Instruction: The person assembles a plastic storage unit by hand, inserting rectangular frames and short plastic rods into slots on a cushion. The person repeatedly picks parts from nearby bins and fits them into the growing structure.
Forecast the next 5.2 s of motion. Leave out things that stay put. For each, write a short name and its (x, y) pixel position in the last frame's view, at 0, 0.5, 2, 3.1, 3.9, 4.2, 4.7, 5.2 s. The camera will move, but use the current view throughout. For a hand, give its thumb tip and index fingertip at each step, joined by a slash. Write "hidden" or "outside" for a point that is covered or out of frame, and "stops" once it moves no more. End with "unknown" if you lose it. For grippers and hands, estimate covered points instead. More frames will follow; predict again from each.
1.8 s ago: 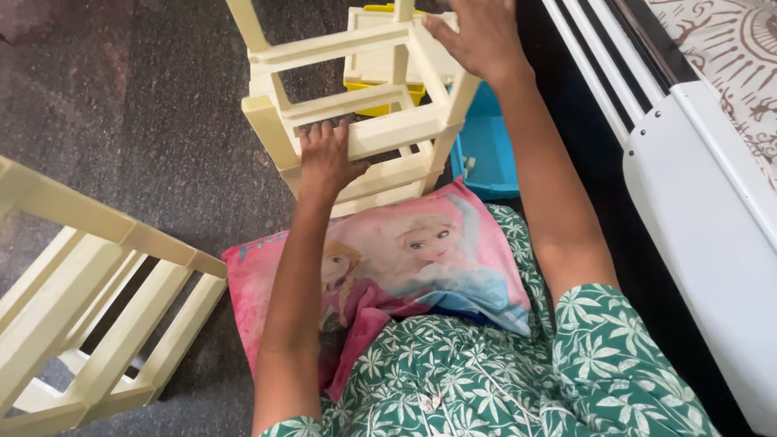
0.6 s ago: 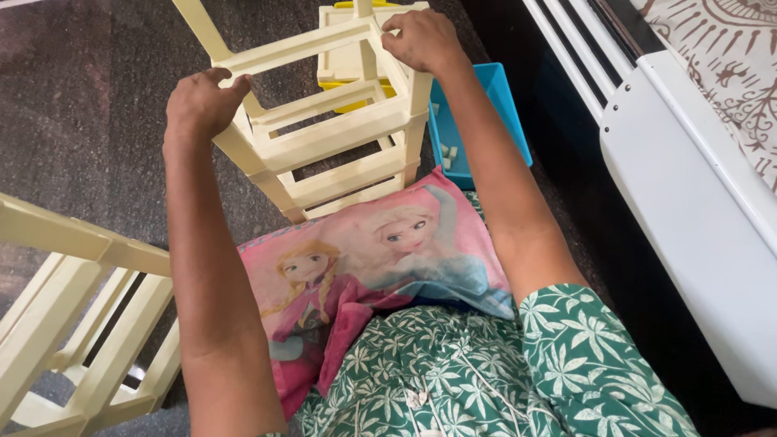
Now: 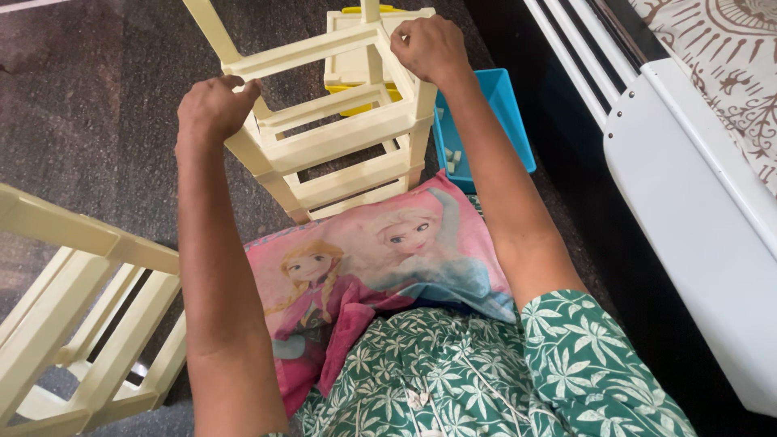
cream plastic rack frame: (335, 117) (335, 118) (332, 112) (320, 80) (316, 85) (323, 96) (327, 130) (327, 130)
cream plastic top panel: (364, 53) (364, 53) (364, 53) (403, 67) (457, 12) outside (429, 25) (381, 152)
left hand: (256, 83)/(235, 83) (249, 79)/(230, 79) (344, 128)/(320, 123) (314, 133)/(305, 149) (313, 133)/(303, 149) (331, 131)/(315, 145) (269, 99)/(289, 91) (283, 139)/(288, 133)
right hand: (396, 37)/(399, 39) (397, 37)/(398, 38) (399, 26)/(393, 38) (435, 87)/(433, 98) (473, 46)/(481, 44) (545, 13)/(547, 1) outside (467, 40)/(443, 47)

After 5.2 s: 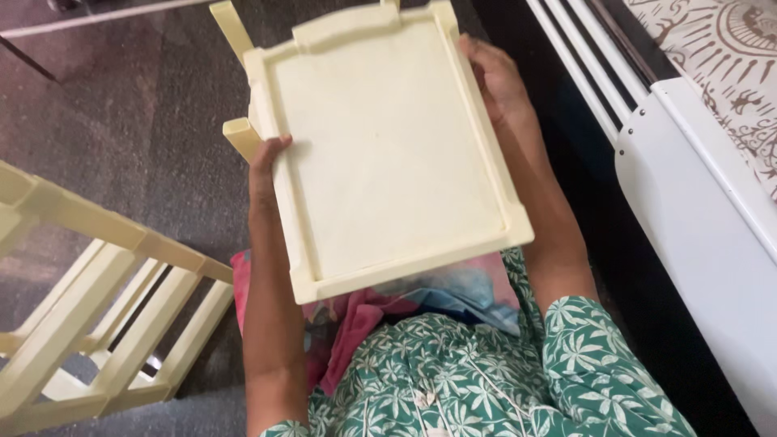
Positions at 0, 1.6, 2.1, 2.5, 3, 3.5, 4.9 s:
cream plastic top panel: (386, 148) hidden hidden (328, 44) (320, 41) (312, 37) (309, 24)

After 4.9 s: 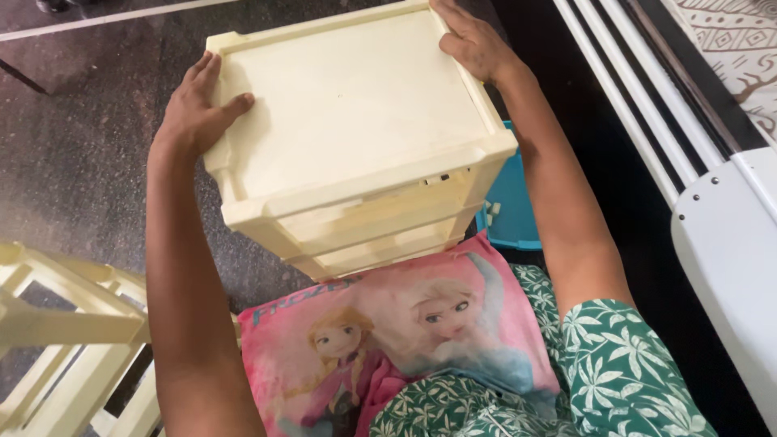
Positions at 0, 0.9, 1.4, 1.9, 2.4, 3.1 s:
cream plastic top panel: (354, 107) (353, 118) (356, 131) (359, 150) (358, 162) (349, 169)
left hand: (248, 104)/(212, 58) (211, 80)/(183, 49) (223, 231)/(267, 203) (246, 195)/(284, 191) (241, 196)/(278, 192) (240, 198)/(275, 186)
right hand: (445, 41)/outside (447, 59)/(446, 21) (510, 165)/(467, 163) (522, 140)/(487, 136) (516, 142)/(477, 151) (517, 156)/(478, 159)

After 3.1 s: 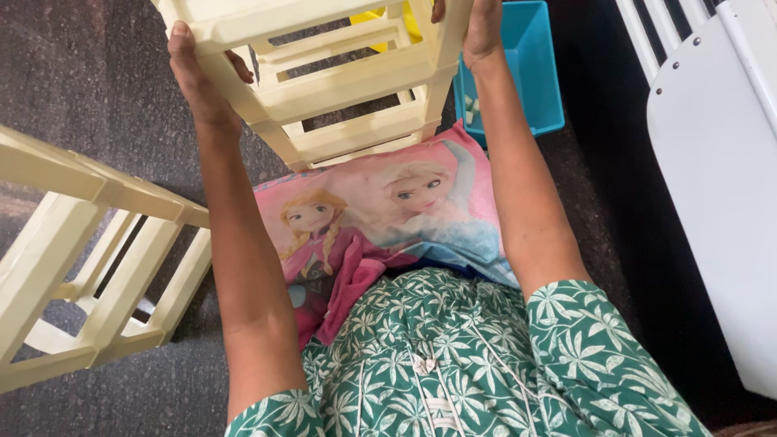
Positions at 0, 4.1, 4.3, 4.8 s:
cream plastic rack frame: (340, 85) (324, 92) (308, 85) (304, 61)
cream plastic top panel: (297, 7) (242, 20) (208, 16) outside
left hand: (175, 30)/(220, 34) outside/(203, 7) outside (362, 138)/(354, 104)
right hand: outside/(443, 10) (439, 42)/(443, 1) (415, 77)/(420, 21) (384, 49)/(402, 1)

